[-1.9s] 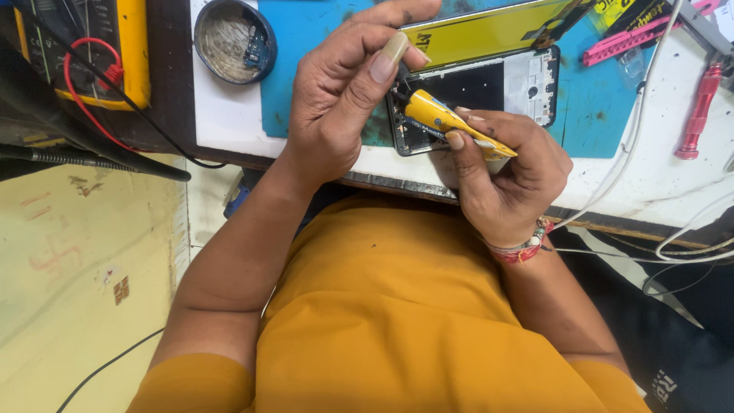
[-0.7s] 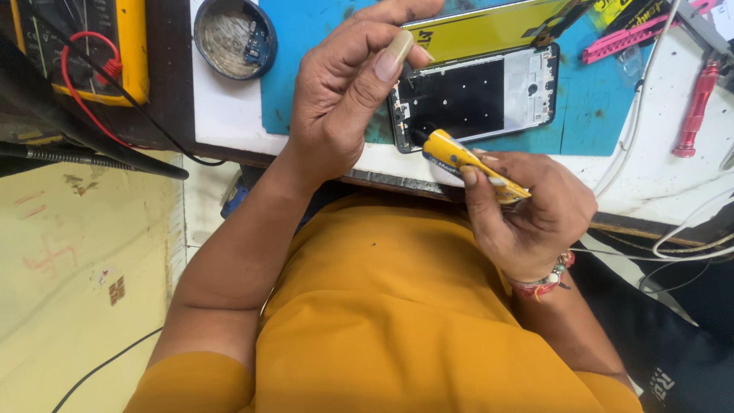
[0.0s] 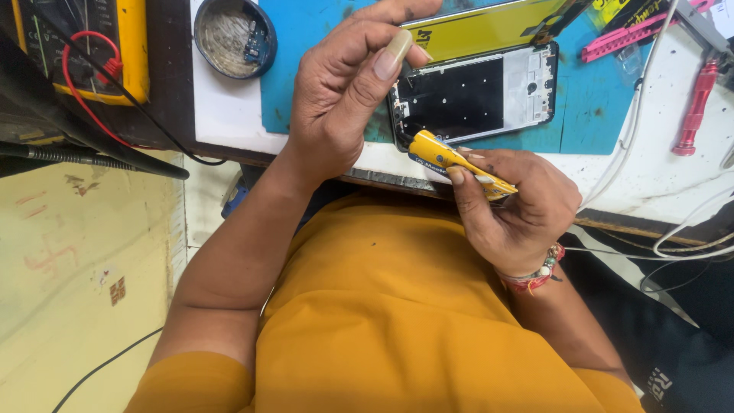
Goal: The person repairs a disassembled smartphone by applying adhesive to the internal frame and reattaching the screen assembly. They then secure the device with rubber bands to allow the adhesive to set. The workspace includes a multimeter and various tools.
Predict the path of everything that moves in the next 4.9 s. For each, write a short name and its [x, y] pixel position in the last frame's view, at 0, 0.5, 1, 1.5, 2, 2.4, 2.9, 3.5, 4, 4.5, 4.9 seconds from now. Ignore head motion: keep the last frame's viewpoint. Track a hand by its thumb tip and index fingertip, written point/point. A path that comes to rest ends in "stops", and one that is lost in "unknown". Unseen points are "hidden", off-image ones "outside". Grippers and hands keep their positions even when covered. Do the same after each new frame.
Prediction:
yellow glue tube: [454, 163] [459, 174] [471, 156] [500, 152] [541, 146] [575, 139] [613, 133] [653, 103] [496, 131] stops
small black glue cap: hidden hidden [442, 90] [439, 95] [439, 94] [440, 94] [440, 95] hidden hidden [420, 70] [422, 70]
left hand: [389, 57]/[412, 74] [399, 64]/[416, 79] [443, 108]/[444, 87] [440, 112]/[443, 92] [439, 110]/[440, 94] [439, 111]/[439, 96] [441, 111]/[444, 91] [438, 105]/[436, 92] [412, 65]/[430, 71] stops
right hand: [460, 162]/[481, 161] [461, 174]/[483, 170] [470, 161]/[493, 145] [499, 157]/[523, 139] [541, 149]/[567, 128] [567, 149]/[597, 129] [603, 142]/[625, 127] [663, 118]/[663, 115] [511, 149]/[527, 136] [502, 145]/[520, 136] [501, 145]/[518, 141]

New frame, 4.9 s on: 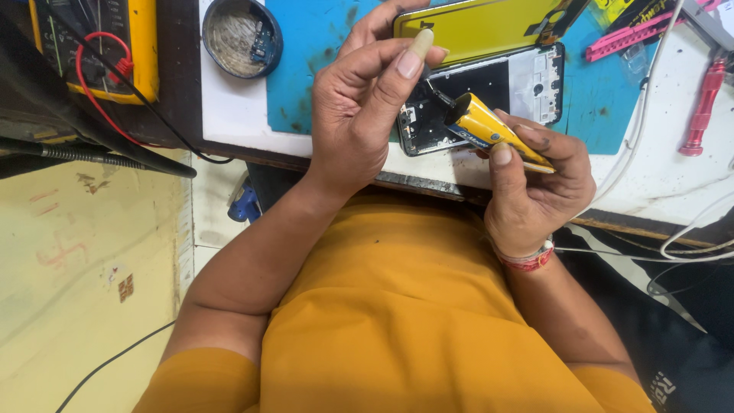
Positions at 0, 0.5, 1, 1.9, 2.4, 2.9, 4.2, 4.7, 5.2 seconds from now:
yellow glue tube: [494, 130] [493, 129] [488, 130] [471, 132] [516, 98] hidden hidden hidden hidden
smartphone body: [484, 94] [484, 94] [484, 94] [484, 94] [484, 94] [484, 94] [522, 129] [549, 161] [587, 167]
phone screen assembly with yellow backing: [486, 29] [485, 28] [484, 28] [481, 29] [481, 33] [480, 57] [513, 121] [536, 141] [556, 146]
left hand: [414, 65]/[436, 68] [412, 66]/[434, 69] [411, 65]/[433, 64] [403, 58]/[426, 59] [409, 87]/[430, 62] [434, 97]/[421, 45] [453, 208]/[448, 96] [491, 227]/[492, 176] [484, 218]/[490, 203]
right hand: [505, 146]/[522, 142] [505, 145]/[524, 136] [497, 148]/[516, 136] [468, 153]/[489, 140] [563, 100]/[555, 87] outside [566, 139]/[545, 131] [576, 145]/[593, 113] [520, 191]/[613, 127]

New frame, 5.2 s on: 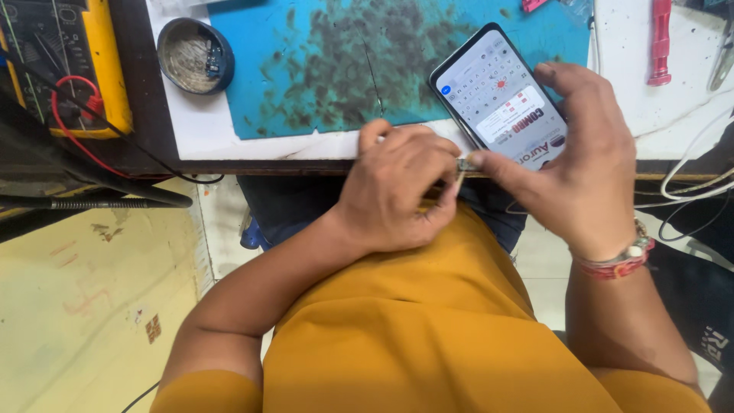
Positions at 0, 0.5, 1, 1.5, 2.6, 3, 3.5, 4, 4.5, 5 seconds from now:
smartphone body: [502, 106] [484, 98] [477, 104] [477, 105] [366, 57] [362, 57] [366, 62] [366, 65] [358, 62] [402, 34]
phone screen assembly with yellow backing: [503, 103] [491, 99] [486, 110] [498, 109] [411, 91] [405, 90] [408, 93] [408, 95] [401, 96] [414, 51]
left hand: [451, 189]/[449, 171] [423, 153]/[407, 111] [417, 139]/[393, 88] [425, 144]/[401, 55] [388, 160]/[376, 18] [385, 155]/[370, 13] [394, 165]/[369, 20] [396, 166]/[365, 18] [384, 170]/[361, 10] [340, 54]/[359, 38]
right hand: [482, 155]/[550, 71] [479, 160]/[537, 66] [474, 173]/[526, 78] [485, 182]/[521, 87] [425, 165]/[427, 71] [418, 161]/[414, 74] [417, 167]/[412, 72] [417, 173]/[408, 75] [403, 166]/[401, 74] [519, 36]/outside

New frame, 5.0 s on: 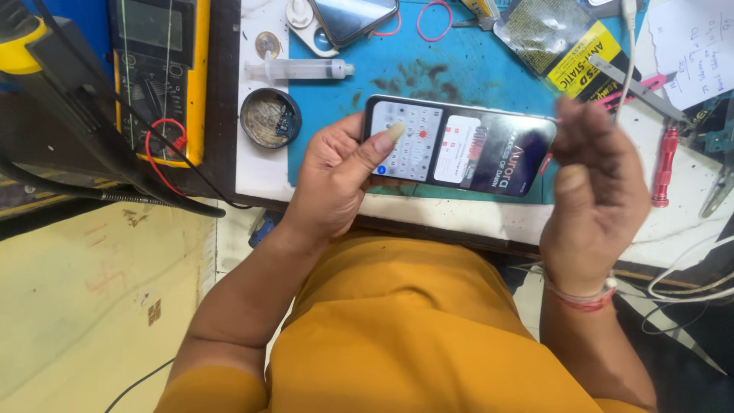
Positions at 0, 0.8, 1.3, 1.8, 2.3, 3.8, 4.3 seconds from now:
smartphone body: [459, 146] [461, 155] [471, 165] [472, 182] [397, 139] [482, 175] [503, 180]
phone screen assembly with yellow backing: [459, 146] [460, 156] [466, 173] [469, 189] [397, 139] [475, 186] [500, 183]
pink rubber band: [434, 21] [434, 21] [434, 21] [434, 21] [434, 21] [556, 162] [511, 188]
left hand: [393, 136]/[411, 123] [385, 146]/[401, 131] [395, 171]/[406, 143] [415, 179]/[436, 158] [390, 110]/[393, 97] [479, 177]/[497, 152] [493, 189]/[499, 173]
right hand: [556, 168]/[581, 117] [530, 190]/[506, 178] [557, 184]/[549, 162] [526, 201]/[523, 175] [464, 105]/[472, 82] [528, 178]/[527, 138] [488, 240]/[523, 124]

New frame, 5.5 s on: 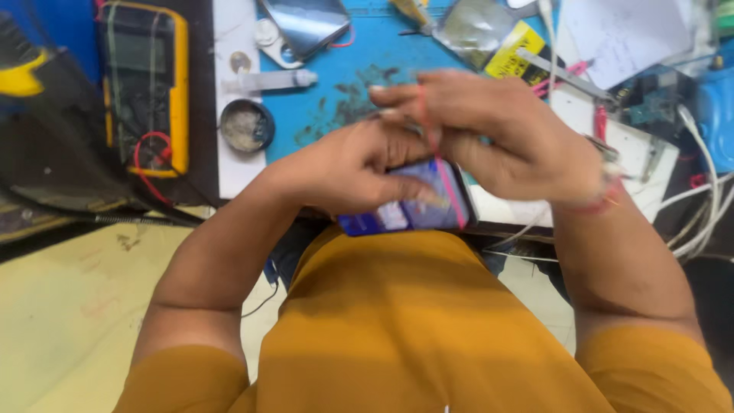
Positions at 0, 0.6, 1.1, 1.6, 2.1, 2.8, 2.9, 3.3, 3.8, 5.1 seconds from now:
smartphone body: [407, 200] [419, 166] [387, 204] [410, 160] [403, 120] [396, 138] [396, 138] [396, 138] [396, 138] [428, 133]
phone screen assembly with yellow backing: [407, 200] [419, 166] [387, 206] [410, 160] [403, 120] [396, 138] [396, 138] [396, 138] [396, 138] [432, 141]
pink rubber band: [445, 181] [455, 136] [440, 196] [440, 120] [393, 73] [349, 150] [349, 150] [349, 150] hidden hidden
orange rubber band: [343, 39] [343, 39] [343, 39] [343, 39] [343, 39] [343, 39] [343, 39] [383, 91] [428, 148] [478, 138]
left hand: [427, 190]/[434, 173] [436, 157]/[442, 145] [431, 210]/[422, 202] [432, 142]/[440, 144] [387, 103]/[396, 92] [330, 143]/[318, 127] [333, 136]/[326, 122] [353, 122]/[347, 102] [400, 152]/[395, 142] [421, 135]/[427, 123]
right hand: [447, 150]/[419, 115] [467, 170]/[458, 107] [455, 135]/[463, 159] [473, 149]/[485, 141] [431, 144]/[436, 121] [387, 60]/[387, 46] [380, 60]/[378, 44] [370, 60]/[364, 45] [457, 165]/[450, 156] [481, 144]/[473, 123]

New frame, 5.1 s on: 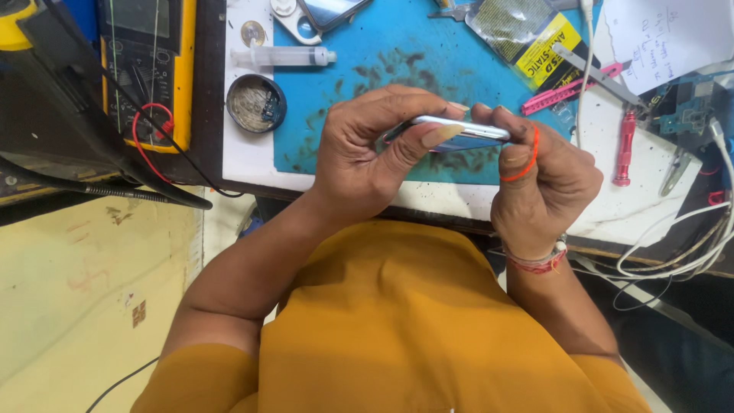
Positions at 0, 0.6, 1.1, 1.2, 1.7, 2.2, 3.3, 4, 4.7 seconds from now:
smartphone body: [450, 133] [441, 137] [454, 160] [435, 175] [431, 148] [409, 193] [397, 202] [431, 129] [429, 126]
phone screen assembly with yellow backing: [454, 142] [441, 143] [436, 172] [435, 178] [431, 151] [409, 195] [397, 204] [431, 129] [429, 126]
pink rubber band: hidden hidden hidden hidden [376, 212] [354, 224] [335, 211] [411, 197] [437, 184]
orange rubber band: [523, 161] [510, 159] [454, 162] [458, 190] [466, 122] [464, 171] [452, 199] [445, 72] [421, 71]
left hand: [443, 136]/[450, 120] [439, 153]/[457, 114] [452, 185]/[436, 168] [431, 187]/[434, 167] [452, 162]/[460, 135] [457, 201]/[476, 157] [439, 211]/[439, 200] [431, 90]/[454, 75] [283, 16]/outside
right hand: [513, 150]/[503, 120] [491, 144]/[497, 126] [452, 209]/[445, 128] [454, 239]/[447, 184] [502, 185]/[474, 146] [492, 139]/[456, 116] [491, 126]/[469, 141] [469, 146]/[476, 109] unknown

